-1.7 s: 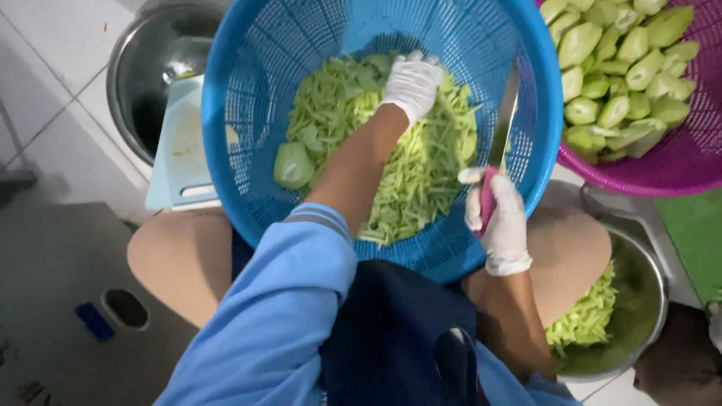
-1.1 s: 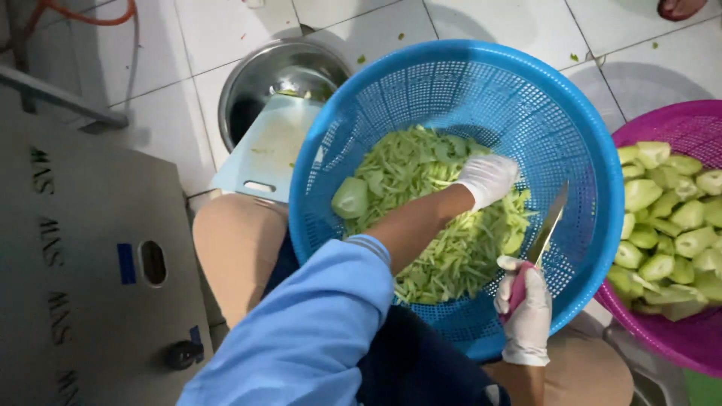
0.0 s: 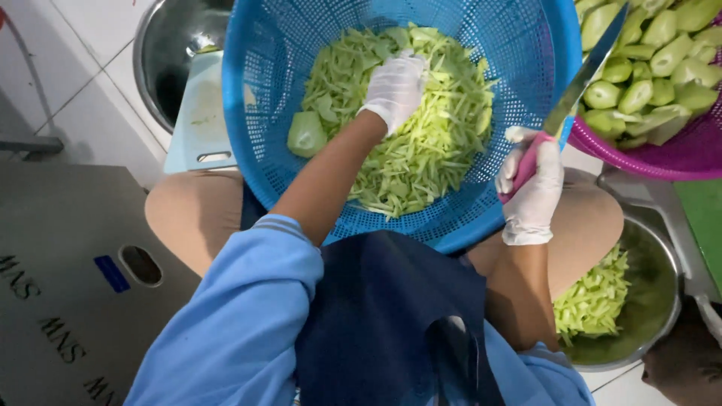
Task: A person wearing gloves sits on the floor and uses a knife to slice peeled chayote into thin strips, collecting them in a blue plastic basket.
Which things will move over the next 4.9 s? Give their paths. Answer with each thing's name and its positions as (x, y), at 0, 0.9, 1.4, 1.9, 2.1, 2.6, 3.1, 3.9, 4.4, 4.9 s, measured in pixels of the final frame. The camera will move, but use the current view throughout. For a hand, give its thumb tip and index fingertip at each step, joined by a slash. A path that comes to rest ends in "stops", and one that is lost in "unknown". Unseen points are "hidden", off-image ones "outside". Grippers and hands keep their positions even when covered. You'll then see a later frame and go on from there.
knife with pink handle: (563, 108) (551, 104) (479, 106) (445, 130) (443, 118) (440, 122) (444, 118) (438, 117) (436, 121) (456, 110)
thin chayote slice: hidden hidden (462, 107) (434, 102) (432, 110) (430, 108) (433, 108) (429, 113) (432, 121) hidden
left hand: (421, 78)/(421, 69) (432, 68)/(435, 67) (452, 116)/(463, 116) (433, 94)/(438, 98) (433, 101)/(439, 107) (435, 100)/(436, 101) (439, 100)/(439, 101) (426, 112)/(427, 106) (432, 114)/(437, 121) (442, 139)/(436, 146)
right hand: (551, 140)/(518, 133) (540, 134)/(515, 131) (491, 129)/(470, 135) (446, 150)/(445, 127) (448, 138)/(446, 118) (445, 152)/(441, 126) (451, 150)/(444, 118) (448, 149)/(444, 120) (443, 148)/(439, 117) (460, 129)/(466, 102)

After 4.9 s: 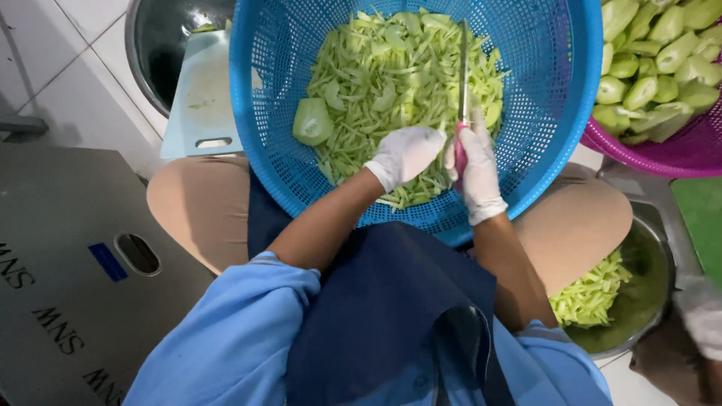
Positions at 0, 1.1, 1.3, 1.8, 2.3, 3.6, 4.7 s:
knife with pink handle: (463, 107) (439, 120) (444, 125) (440, 131) (438, 131) (451, 126) (455, 120)
thin chayote slice: hidden (427, 68) (432, 78) (425, 84) (426, 84) (430, 75) (443, 86)
left hand: (446, 135)/(438, 142) (418, 58)/(426, 68) (437, 69)/(434, 74) (421, 71)/(425, 81) (423, 74)/(431, 78) (433, 70)/(437, 59) (442, 78)/(440, 73)
right hand: (466, 126)/(472, 100) (445, 153)/(445, 122) (448, 154)/(448, 125) (448, 163)/(445, 135) (441, 159)/(440, 133) (458, 157)/(450, 131) (462, 150)/(464, 118)

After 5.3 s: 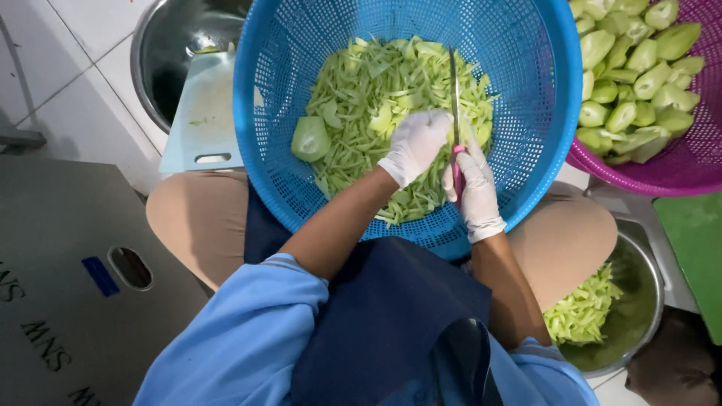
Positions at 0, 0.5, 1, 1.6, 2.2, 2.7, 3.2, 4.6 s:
knife with pink handle: (456, 126) (488, 126) (484, 130) (455, 132) (492, 117) (490, 109) (513, 105) (477, 125)
left hand: (454, 114)/(453, 123) (420, 53)/(424, 45) (428, 40)/(423, 47) (450, 123)/(454, 127) (424, 44)/(426, 39) (423, 54)/(415, 60) (402, 47)/(416, 46) (416, 102)/(404, 106)
right hand: (462, 154)/(465, 123) (492, 153)/(487, 125) (488, 158)/(489, 131) (457, 157)/(469, 124) (495, 142)/(487, 119) (498, 124)/(485, 121) (512, 132)/(503, 109) (476, 146)/(475, 130)

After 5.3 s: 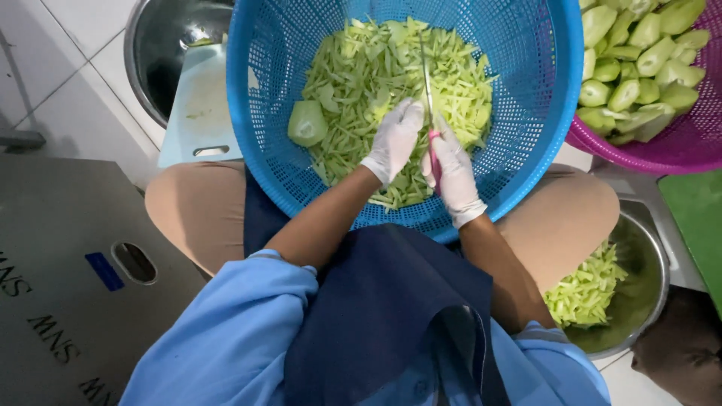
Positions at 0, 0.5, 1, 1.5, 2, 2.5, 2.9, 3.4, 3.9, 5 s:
knife with pink handle: (430, 113) (455, 112) (435, 118) (431, 118) (485, 111) (470, 115) (432, 121) (428, 122) (436, 116) (426, 124)
thin chayote slice: hidden hidden hidden hidden hidden hidden (418, 127) (421, 112) (413, 102) (420, 106)
left hand: (425, 105)/(417, 100) (429, 114)/(433, 111) (424, 113)/(431, 108) (426, 103)/(426, 101) (394, 141)/(384, 133) (411, 136)/(402, 136) (425, 117)/(416, 117) (413, 101)/(419, 101) (407, 96)/(411, 94) (422, 92)/(421, 95)
right hand: (439, 138)/(439, 115) (458, 127)/(463, 102) (440, 137)/(444, 109) (438, 149)/(438, 118) (494, 128)/(475, 126) (477, 133)/(458, 135) (449, 131)/(432, 169) (434, 147)/(434, 119) (442, 143)/(442, 115) (433, 147)/(433, 114)

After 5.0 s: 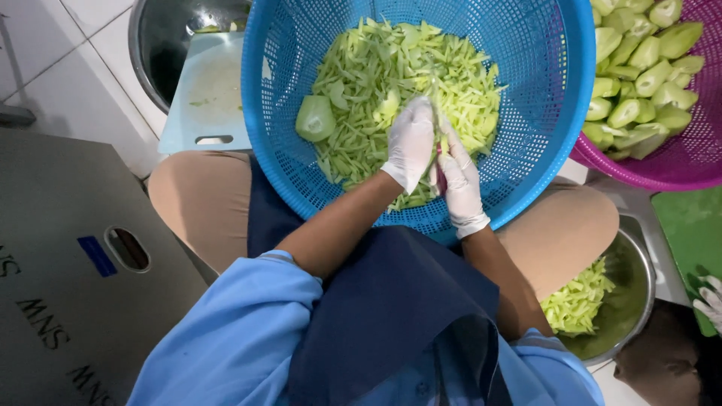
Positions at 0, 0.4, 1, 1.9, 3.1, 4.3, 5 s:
knife with pink handle: (438, 130) (492, 112) (479, 123) (438, 127) (449, 120) (485, 97) (496, 99)
thin chayote slice: hidden hidden (419, 98) (431, 111) (443, 113) hidden hidden
left hand: (437, 97)/(433, 100) (417, 130)/(406, 111) (428, 101)/(419, 97) (434, 100)/(431, 102) (443, 106)/(441, 102) (418, 24)/(406, 12) (412, 40)/(417, 34)
right hand: (443, 153)/(445, 120) (495, 138)/(497, 111) (484, 142)/(465, 146) (444, 154)/(450, 122) (453, 152)/(452, 119) (488, 123)/(480, 97) (497, 128)/(491, 100)

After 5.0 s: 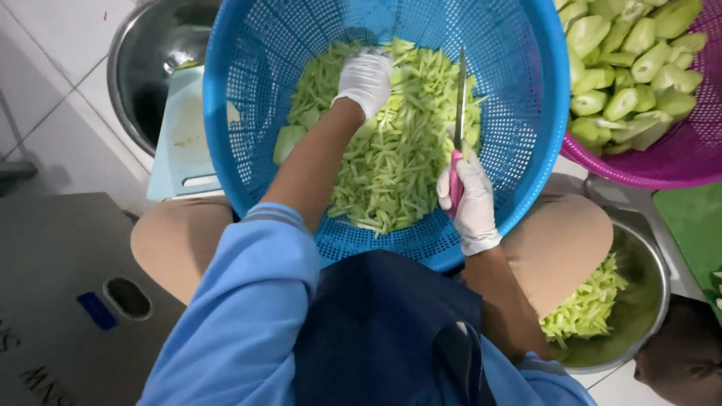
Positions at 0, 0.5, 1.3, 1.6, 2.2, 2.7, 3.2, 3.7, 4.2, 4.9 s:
knife with pink handle: (458, 133) (451, 139) (403, 167) (409, 160) (400, 170) (408, 161) (394, 172) (401, 168) (452, 154) (410, 156)
thin chayote slice: hidden (392, 81) (384, 131) (391, 137) (380, 136) (389, 145) (376, 137) (390, 153) hidden hidden
left hand: (378, 73)/(383, 65) (393, 84)/(384, 91) (391, 132)/(389, 127) (389, 134)/(388, 131) (373, 133)/(377, 128) (385, 139)/(388, 135) (374, 130)/(379, 126) (385, 153)/(391, 147) (359, 125)/(361, 116) (384, 121)/(383, 121)
right hand: (461, 162)/(454, 132) (456, 161)/(458, 141) (411, 193)/(408, 168) (416, 184)/(406, 166) (409, 193)/(400, 178) (415, 184)/(406, 165) (408, 197)/(399, 180) (409, 190)/(405, 161) (459, 183)/(446, 155) (418, 181)/(417, 156)

